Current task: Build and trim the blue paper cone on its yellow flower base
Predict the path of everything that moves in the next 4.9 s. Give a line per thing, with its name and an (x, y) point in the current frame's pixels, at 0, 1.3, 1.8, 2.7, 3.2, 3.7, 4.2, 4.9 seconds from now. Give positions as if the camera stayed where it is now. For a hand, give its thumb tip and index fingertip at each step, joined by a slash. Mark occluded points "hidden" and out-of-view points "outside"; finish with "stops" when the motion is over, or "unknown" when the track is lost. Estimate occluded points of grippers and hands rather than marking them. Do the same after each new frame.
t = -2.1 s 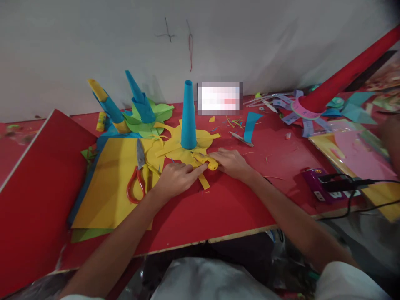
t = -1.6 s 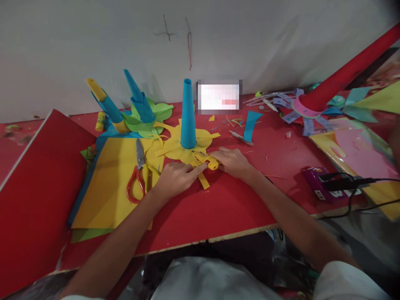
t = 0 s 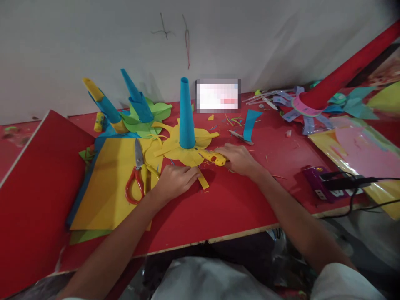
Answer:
yellow hot glue gun: (214, 157) (233, 143) stops
short yellow paper strip: (203, 181) (196, 167) (200, 164) (194, 156) (198, 169) stops
left hand: (197, 173)/(195, 171) (199, 179)/(205, 180) (198, 176)/(205, 177) (192, 167)/(199, 165) (193, 162)/(192, 154) stops
right hand: (217, 159)/(214, 154) (203, 171)/(195, 170) (204, 163)/(197, 164) (200, 162)/(193, 158) stops

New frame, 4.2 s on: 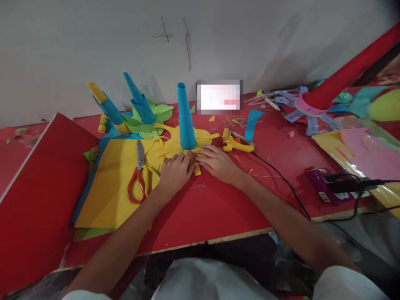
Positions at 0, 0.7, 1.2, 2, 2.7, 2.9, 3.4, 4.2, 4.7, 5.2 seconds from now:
right hand: (201, 162)/(194, 162) (201, 163)/(194, 162) (201, 162)/(194, 162) (201, 162)/(194, 161) (201, 163)/(195, 162) (201, 162)/(195, 161) (199, 165)/(192, 154) (196, 167)/(193, 154) (197, 166)/(195, 155) (195, 170)/(191, 152)

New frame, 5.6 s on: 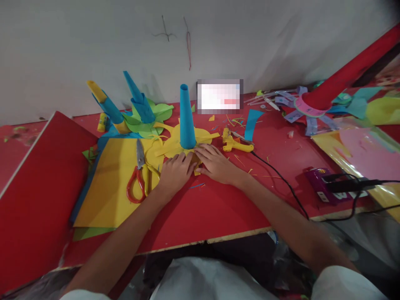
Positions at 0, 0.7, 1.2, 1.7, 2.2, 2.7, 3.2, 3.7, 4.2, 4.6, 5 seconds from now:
right hand: (195, 172)/(192, 152) (198, 166)/(194, 151) (200, 163)/(193, 151) (195, 166)/(190, 152) (194, 168)/(191, 153) (204, 155)/(199, 152) (199, 160)/(192, 154) (197, 165)/(192, 152) (196, 163)/(191, 153) (202, 159)/(194, 156) (226, 142)/(223, 144)

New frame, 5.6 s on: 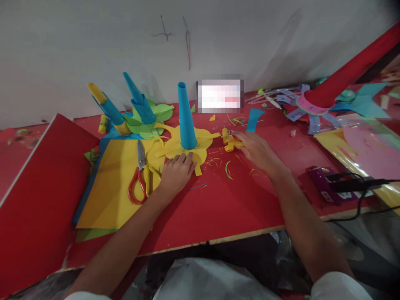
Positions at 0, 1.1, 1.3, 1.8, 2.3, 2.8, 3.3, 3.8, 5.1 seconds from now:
blue paper cone on yellow flower base: (187, 130) (187, 130) (187, 130) (189, 128) (195, 129) (195, 127) (195, 135) (195, 129) (190, 127)
yellow hot glue gun: (231, 141) (261, 132) (259, 131) (271, 136) stops
short yellow paper strip: (198, 169) (198, 169) (198, 169) (198, 164) (204, 170) (204, 166) (186, 172) (186, 164) (183, 163)
left hand: (193, 163)/(191, 155) (182, 147)/(180, 140) (182, 114)/(169, 93) (198, 101)/(195, 99) (196, 96)/(191, 92) (202, 105)/(195, 104) (206, 116)/(197, 110) (201, 118)/(194, 112) (195, 120)/(189, 115)
right hand: (239, 146)/(231, 135) (271, 133)/(264, 123) (261, 133)/(253, 127) (248, 135)/(241, 135) (244, 136)/(238, 136) (243, 136)/(237, 136) (242, 137)/(236, 137) (241, 138)/(235, 139) (235, 143)/(229, 145)

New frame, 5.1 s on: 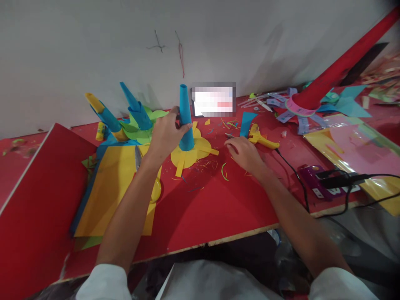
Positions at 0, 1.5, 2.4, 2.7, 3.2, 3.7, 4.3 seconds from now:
tapered blue paper piece: (247, 123) (215, 147) (218, 142) (227, 134) (223, 136) (224, 134) (215, 142)
left hand: (190, 126)/(184, 121) (221, 154)/(218, 140) (215, 147)/(208, 145) (217, 150)/(212, 146) (218, 149)/(209, 157) (220, 152)/(212, 159) (216, 149)/(211, 153)
right hand: (229, 146)/(224, 148) (223, 152)/(221, 151) (230, 138)/(223, 153) (219, 147)/(220, 149) (218, 148)/(222, 152) (220, 145)/(222, 150) (215, 151)/(219, 155)

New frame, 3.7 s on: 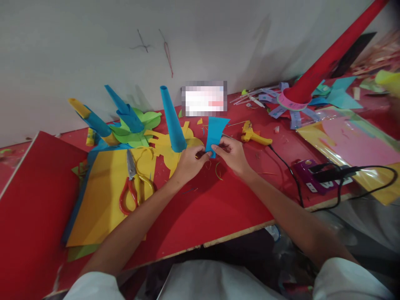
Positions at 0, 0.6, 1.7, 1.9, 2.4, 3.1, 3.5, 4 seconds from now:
tapered blue paper piece: (215, 134) (206, 142) (209, 143) (208, 142) (209, 142) (226, 136) (234, 141) (232, 144)
left hand: (212, 152)/(204, 160) (207, 149)/(203, 154) (207, 149)/(202, 156) (206, 149)/(201, 156) (206, 148)/(201, 156) (212, 153)/(204, 161) (205, 149)/(204, 151) (202, 149)/(206, 149)
right hand: (210, 145)/(214, 150) (206, 151)/(212, 156) (207, 152)/(212, 155) (207, 152)/(212, 154) (207, 151)/(211, 160) (213, 143)/(218, 151) (212, 144)/(216, 152) (214, 143)/(218, 158)

